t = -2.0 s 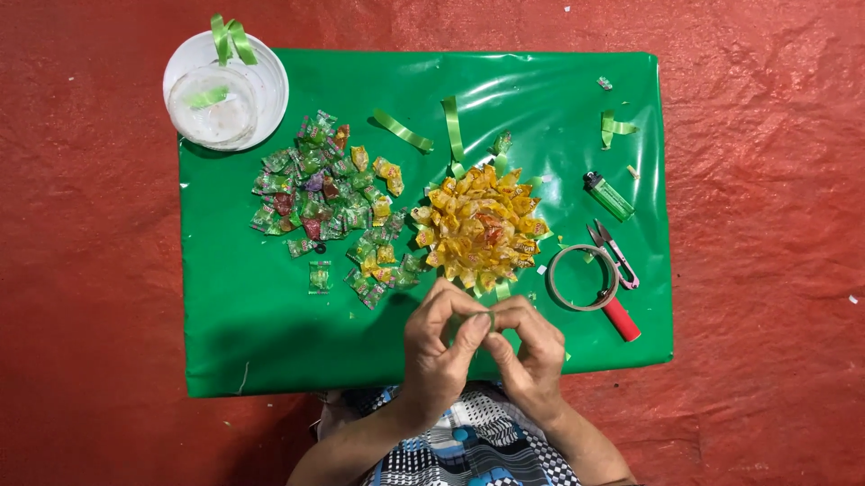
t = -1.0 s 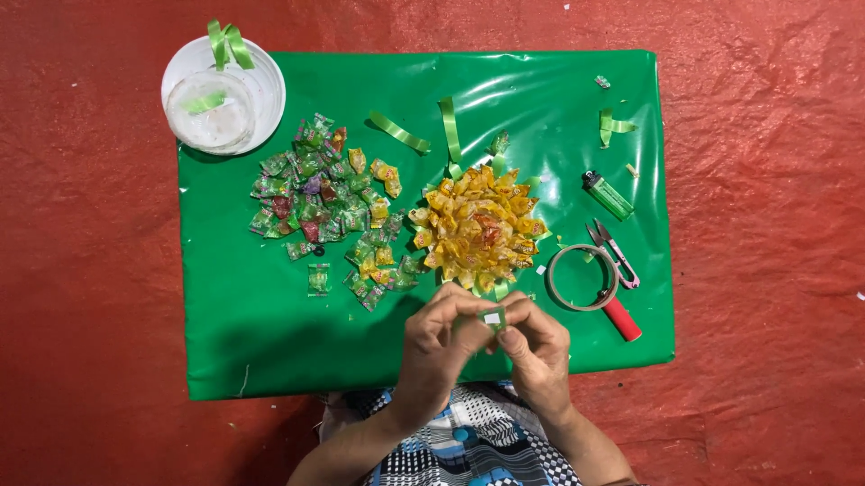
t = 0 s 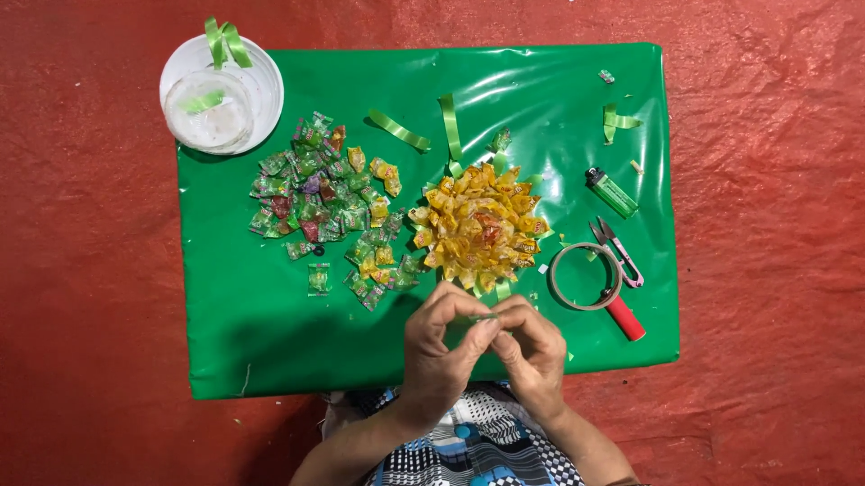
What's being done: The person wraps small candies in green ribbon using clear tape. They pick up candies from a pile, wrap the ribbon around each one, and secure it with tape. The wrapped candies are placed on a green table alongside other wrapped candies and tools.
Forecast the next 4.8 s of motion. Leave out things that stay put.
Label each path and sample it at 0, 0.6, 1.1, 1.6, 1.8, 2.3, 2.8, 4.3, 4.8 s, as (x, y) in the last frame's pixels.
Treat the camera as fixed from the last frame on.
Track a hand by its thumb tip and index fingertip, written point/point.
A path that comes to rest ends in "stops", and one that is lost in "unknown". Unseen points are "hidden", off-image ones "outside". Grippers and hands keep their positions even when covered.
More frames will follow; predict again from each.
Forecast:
left hand: (495, 319)/(489, 324) (477, 305)/(502, 304) (470, 311)/(485, 325) (483, 324)/(484, 312) (489, 331)/(491, 316) (480, 327)/(486, 312) (481, 329)/(486, 307) (484, 332)/(491, 313) (489, 338)/(494, 320)
right hand: (492, 334)/(488, 332) (514, 317)/(506, 328) (509, 322)/(500, 336) (510, 325)/(522, 316) (508, 322)/(511, 319) (497, 316)/(504, 310) (493, 316)/(504, 309) (495, 316)/(504, 311) (495, 329)/(511, 329)

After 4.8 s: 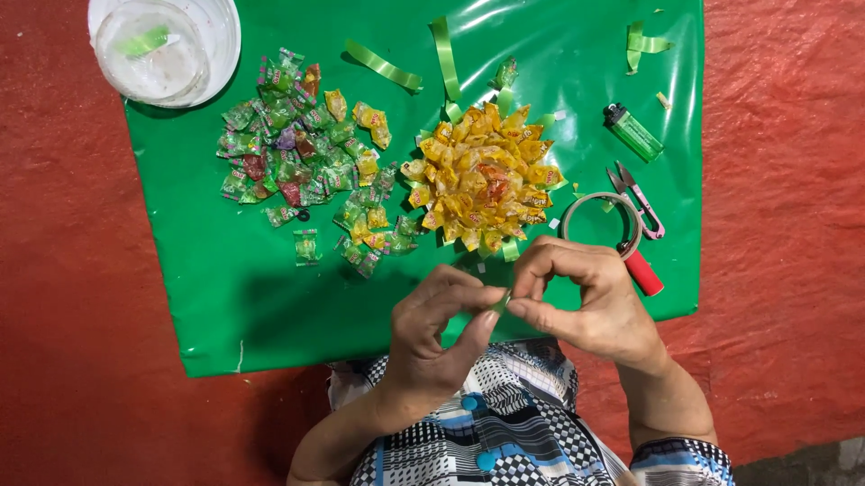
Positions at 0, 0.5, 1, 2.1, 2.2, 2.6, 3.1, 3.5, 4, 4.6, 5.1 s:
green wrapped candy: (501, 302) (502, 301) (503, 300) (505, 293) (514, 293) (512, 271) (499, 277) (502, 279) (506, 282) (503, 288) (502, 290)
left hand: (496, 313)/(501, 294) (496, 312)/(501, 294) (487, 305)/(492, 299) (490, 280)/(497, 294) (492, 284)/(499, 290) (489, 279)/(498, 272) (495, 290)/(499, 291) (504, 297)/(500, 305) (511, 304)/(503, 305) (499, 309)/(501, 313) (496, 306)/(498, 315)
right hand: (502, 304)/(520, 303) (502, 301)/(522, 302) (500, 315)/(520, 287) (500, 306)/(506, 296) (514, 300)/(513, 289) (521, 286)/(537, 277) (508, 296)/(511, 281) (510, 300)/(516, 288) (512, 301)/(520, 291) (515, 309)/(520, 299) (510, 309)/(519, 301)

